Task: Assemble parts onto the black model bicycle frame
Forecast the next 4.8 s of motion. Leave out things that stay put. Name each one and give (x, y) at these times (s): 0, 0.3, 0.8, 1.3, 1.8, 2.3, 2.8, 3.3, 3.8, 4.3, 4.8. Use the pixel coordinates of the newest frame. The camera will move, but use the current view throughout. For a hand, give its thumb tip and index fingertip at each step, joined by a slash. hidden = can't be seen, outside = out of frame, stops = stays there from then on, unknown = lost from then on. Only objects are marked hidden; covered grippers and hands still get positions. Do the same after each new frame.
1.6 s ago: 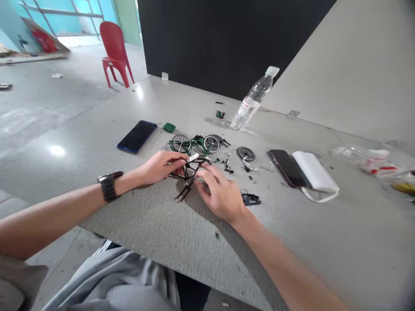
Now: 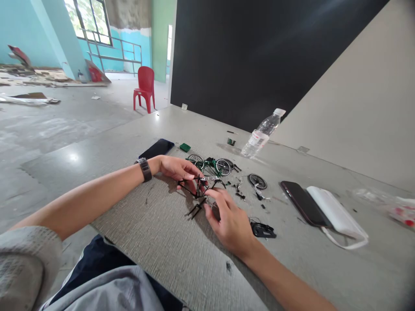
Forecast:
black model bicycle frame: (200, 187) (199, 180) (200, 181) (188, 193) (191, 190) (191, 191) (191, 193) (191, 194) (188, 196) (216, 191) (226, 195)
small black screwdriver: (216, 213) (214, 213) (226, 201) (235, 192) (235, 193) (264, 184) hidden hidden hidden (278, 196) (257, 218)
left hand: (193, 179)/(203, 185) (196, 174)/(207, 174) (199, 174)/(206, 176) (182, 188)/(195, 190) (186, 187)/(197, 188) (186, 185)/(197, 186) (184, 189)/(196, 190) (184, 189)/(196, 189) (185, 189)/(197, 190) (218, 197)/(223, 192) (233, 213)/(234, 198)
right hand: (207, 204)/(204, 193) (207, 205)/(203, 199) (235, 189)/(229, 181) (231, 189)/(226, 184) (231, 189)/(225, 184) (253, 179)/(247, 176) (267, 208)/(266, 204) (261, 200)/(256, 197) (260, 198)/(254, 195) (272, 191)/(266, 186) (242, 206)/(240, 203)

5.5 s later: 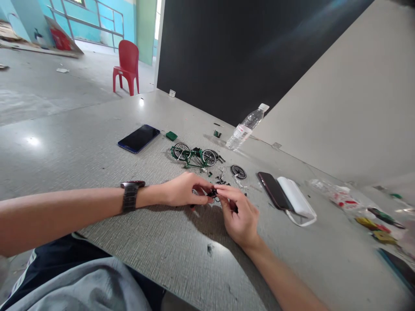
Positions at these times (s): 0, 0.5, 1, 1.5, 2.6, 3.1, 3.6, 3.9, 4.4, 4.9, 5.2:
black model bicycle frame: (209, 193) (209, 194) (208, 195) (207, 193) (209, 194) (207, 194) (207, 194) (210, 182) stops
thin black model chain loop: hidden hidden hidden hidden hidden hidden hidden (219, 184) (220, 191) (218, 192) (217, 193)
left hand: (214, 202)/(214, 201) (214, 203)/(217, 201) (214, 204)/(213, 203) (213, 201)/(212, 200) (211, 201)/(215, 201) (210, 201)/(214, 200) (217, 195)/(214, 196) (209, 171)/(211, 178) (214, 175)/(212, 182) (214, 180)/(215, 173) (215, 181)/(215, 173)
right hand: (222, 196)/(216, 193) (220, 196)/(213, 192) (221, 197)/(211, 193) (219, 197)/(209, 191) (220, 197)/(214, 193) (218, 199)/(211, 194) (223, 197)/(219, 188) (230, 185)/(231, 184) (219, 190)/(221, 188) (218, 193)/(220, 192) (217, 193)/(219, 194)

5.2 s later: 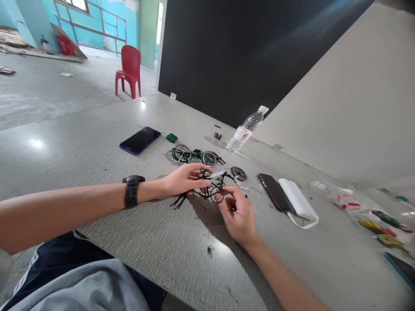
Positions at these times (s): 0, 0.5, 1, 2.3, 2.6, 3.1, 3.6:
black model bicycle frame: (209, 186) (208, 188) (208, 189) (208, 192) (208, 191) (204, 198) (204, 200)
small black screwdriver: (233, 207) (232, 209) (232, 209) (234, 211) (233, 212) (222, 212) (222, 214)
left hand: (215, 183)/(215, 174) (214, 178)/(214, 175) (213, 176)/(214, 176) (217, 178)/(213, 185) (217, 179)/(211, 188) (214, 187)/(207, 195) (213, 189)/(202, 197)
right hand: (217, 194)/(219, 195) (215, 196)/(217, 198) (215, 196)/(218, 199) (217, 197)/(219, 195) (217, 199)/(218, 196) (206, 206)/(207, 205) (204, 208)/(208, 209)

